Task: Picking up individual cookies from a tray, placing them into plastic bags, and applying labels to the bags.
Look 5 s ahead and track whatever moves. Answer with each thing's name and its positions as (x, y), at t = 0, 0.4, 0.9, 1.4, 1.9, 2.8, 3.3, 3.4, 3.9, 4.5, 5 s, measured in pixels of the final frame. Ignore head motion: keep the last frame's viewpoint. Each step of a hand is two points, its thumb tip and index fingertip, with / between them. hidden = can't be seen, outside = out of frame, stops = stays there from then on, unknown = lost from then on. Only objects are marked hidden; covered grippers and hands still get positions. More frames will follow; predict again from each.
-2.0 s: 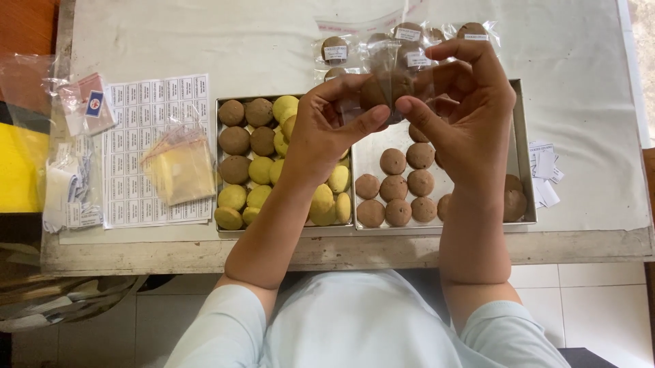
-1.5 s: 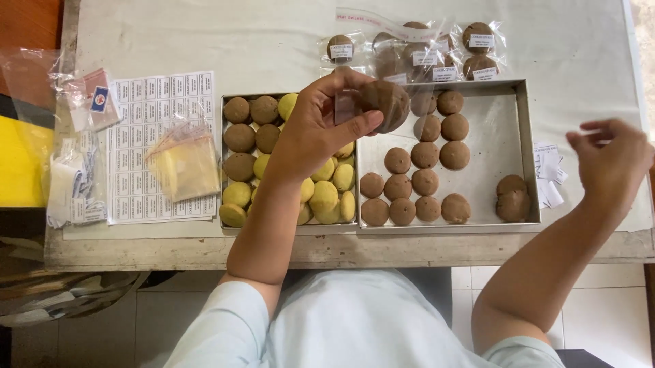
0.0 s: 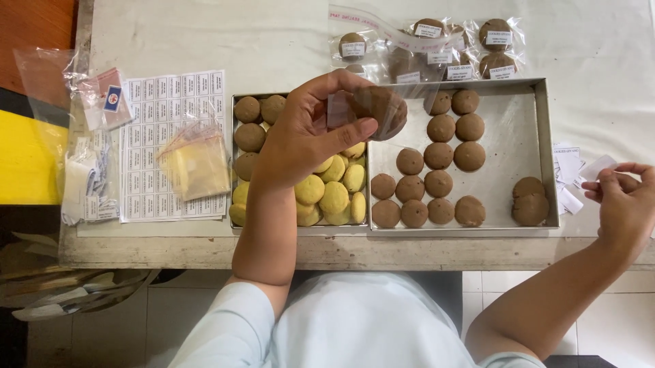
brown cookie in clear plastic bag: (381, 108) (387, 111) (398, 115) (398, 142) (403, 154) (407, 141) (409, 141) (409, 141) (410, 140) (415, 143) (418, 143)
small white printed label: (598, 169) (581, 129) (490, 107) (485, 80) (423, 150) (410, 142) (409, 142) (408, 141) (408, 140) (402, 150) (402, 153)
left hand: (372, 126)/(372, 94) (381, 124)/(381, 99) (400, 132)/(399, 109) (398, 159)/(402, 138) (405, 168)/(421, 138) (404, 149)/(424, 122) (408, 149)/(427, 125) (408, 149)/(428, 122) stops
right hand: (610, 172)/(617, 170) (575, 133)/(607, 127) (503, 104)/(537, 99) (486, 74)/(531, 50) (430, 151)/(434, 124) (548, 123)/(446, 122) (506, 146)/(442, 142) (504, 146)/(438, 140) (501, 143)/(427, 121) (496, 145)/(409, 134) (474, 157)/(408, 131)

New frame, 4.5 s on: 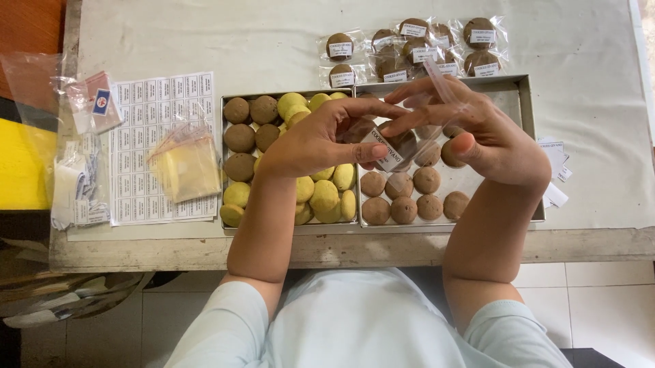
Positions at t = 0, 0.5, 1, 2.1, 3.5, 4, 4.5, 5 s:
brown cookie in clear plastic bag: (394, 143) (397, 143) (392, 98) stops
small white printed label: (382, 150) (382, 153) (386, 119) (388, 117) (392, 119) (393, 116) (394, 122) (396, 117)
left hand: (388, 151)/(404, 120) (390, 149)/(405, 118) (376, 90)/(390, 81) (359, 83)/(360, 68) (364, 94)/(367, 76) (363, 93)/(367, 82) (368, 95)/(364, 104) (386, 116)/(369, 63)
right hand: (466, 144)/(389, 135) (446, 157)/(387, 132) (417, 76)/(424, 75) (442, 79)/(430, 66) (420, 84)/(436, 69) (419, 76)/(429, 71) (421, 79)/(426, 87) (423, 69)/(436, 77)

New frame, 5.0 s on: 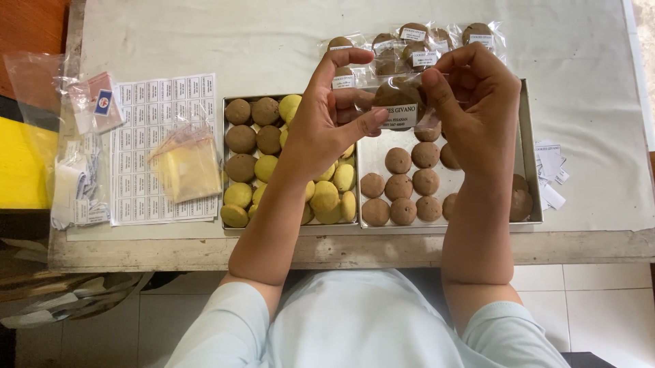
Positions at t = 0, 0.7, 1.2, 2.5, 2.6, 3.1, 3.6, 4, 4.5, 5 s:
brown cookie in clear plastic bag: (398, 99) (405, 90) (396, 90) (296, 77) stops
small white printed label: (396, 117) (400, 108) (392, 107) (295, 81) stops
clear plastic bag: hidden hidden hidden hidden hidden hidden (185, 161) (180, 161) (130, 138) (99, 117)
left hand: (387, 115)/(370, 64) (363, 96)/(365, 47) (384, 113)/(361, 48) (287, 82)/(272, 73) (286, 84)/(270, 73) (170, 153)/(153, 147) (206, 182)/(186, 161) (191, 176)/(186, 174) (93, 138)/(78, 151) (109, 132)/(93, 130)
right hand: (423, 70)/(436, 78) (415, 91)/(455, 58) (418, 87)/(453, 47) (559, 61)/(608, 21) (556, 56)/(606, 20) (591, 66)/(630, 30) (558, 67)/(601, 25) (557, 66)/(600, 26) (520, 69)/(569, 34) (475, 96)/(520, 42)

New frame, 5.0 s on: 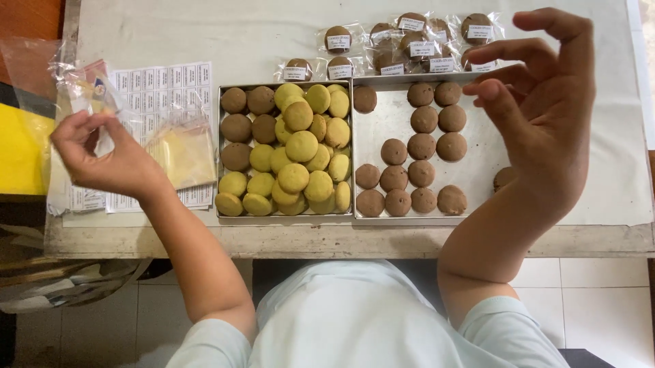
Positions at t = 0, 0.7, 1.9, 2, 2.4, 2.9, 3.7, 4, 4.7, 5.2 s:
clear plastic bag: (97, 104) (185, 151) (374, 95) (376, 97) (377, 96) (390, 94) (376, 120) (379, 124) (379, 119) (376, 96)
left hand: (107, 119)/(91, 117) (151, 131)/(164, 140) (375, 107)/(358, 66) (381, 106)/(361, 67) (377, 104)/(362, 71) (365, 99)/(372, 88) (362, 121)/(382, 101) (366, 122)/(384, 99) (355, 113)/(365, 115) (369, 104)/(365, 97)
right hand: (477, 85)/(524, 30) (478, 81)/(522, 30) (390, 104)/(403, 93) (381, 108)/(397, 101) (376, 114)/(388, 112) (392, 111)/(394, 98) (385, 142)/(370, 132) (379, 148)/(359, 133) (386, 137)/(380, 142) (402, 103)/(393, 98)

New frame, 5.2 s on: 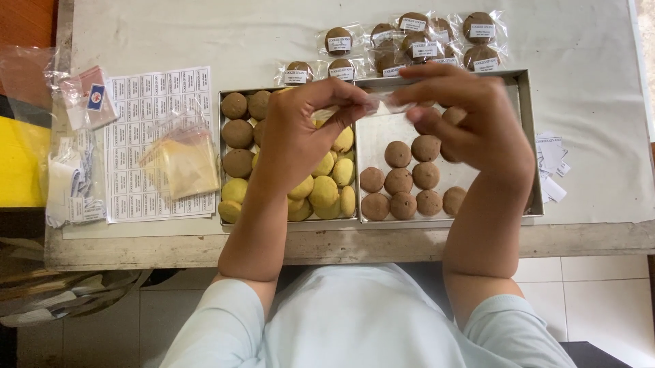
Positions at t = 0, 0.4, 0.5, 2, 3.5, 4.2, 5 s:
clear plastic bag: (380, 103) (361, 106) (356, 106) (367, 109) (388, 122) (387, 117) (389, 97)
round brown cookie: hidden (428, 121) (430, 120) (441, 59) (385, 129) (384, 130) (392, 116)
left hand: (373, 113)/(369, 105) (353, 105)/(345, 86) (349, 101)/(339, 82) (356, 100)/(351, 107) (390, 113)/(376, 91) (389, 113)/(375, 63) (391, 125)/(388, 73)
right hand: (406, 109)/(397, 104) (438, 111)/(445, 106) (424, 124)/(447, 120) (448, 60)/(463, 31) (390, 125)/(389, 104) (388, 128)/(386, 102) (412, 87)/(434, 43)

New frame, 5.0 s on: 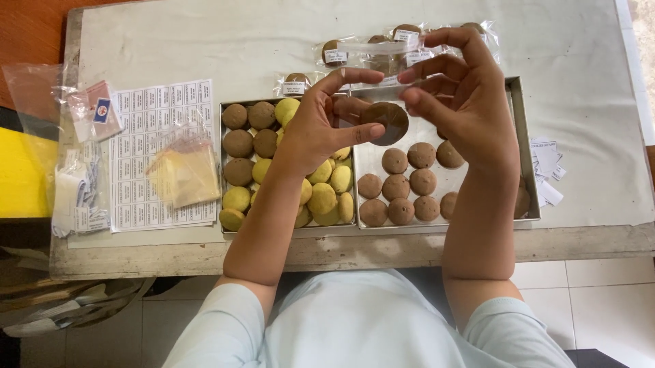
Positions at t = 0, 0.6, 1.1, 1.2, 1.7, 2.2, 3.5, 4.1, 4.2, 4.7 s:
clear plastic bag: (381, 104) (378, 94) (368, 97) (363, 97) (358, 96) (358, 99) (392, 156) (390, 158) (390, 158) (387, 153)
round brown cookie: (384, 123) (381, 109) (369, 115) (364, 112) (358, 110) (358, 114) (371, 156) (374, 160) (375, 159) (372, 155)
small white printed label: hidden hidden hidden hidden (556, 159) (569, 141) (416, 136) (397, 148) (394, 149) (385, 147)
left hand: (383, 131)/(380, 82) (383, 119)/(382, 85) (376, 122)/(378, 96) (374, 121)/(376, 95) (368, 118)/(368, 93) (369, 122)/(369, 97) (383, 167)/(394, 106) (388, 167)/(403, 107) (390, 166)/(402, 106) (390, 160)/(397, 99)
right hand: (402, 95)/(422, 53) (396, 91)/(411, 62) (456, 75)/(481, 42) (520, 66)/(543, 47) (541, 164)/(547, 157) (569, 136)/(570, 136) (428, 132)/(439, 101) (404, 144)/(422, 122) (401, 143)/(412, 114) (391, 151)/(404, 122)

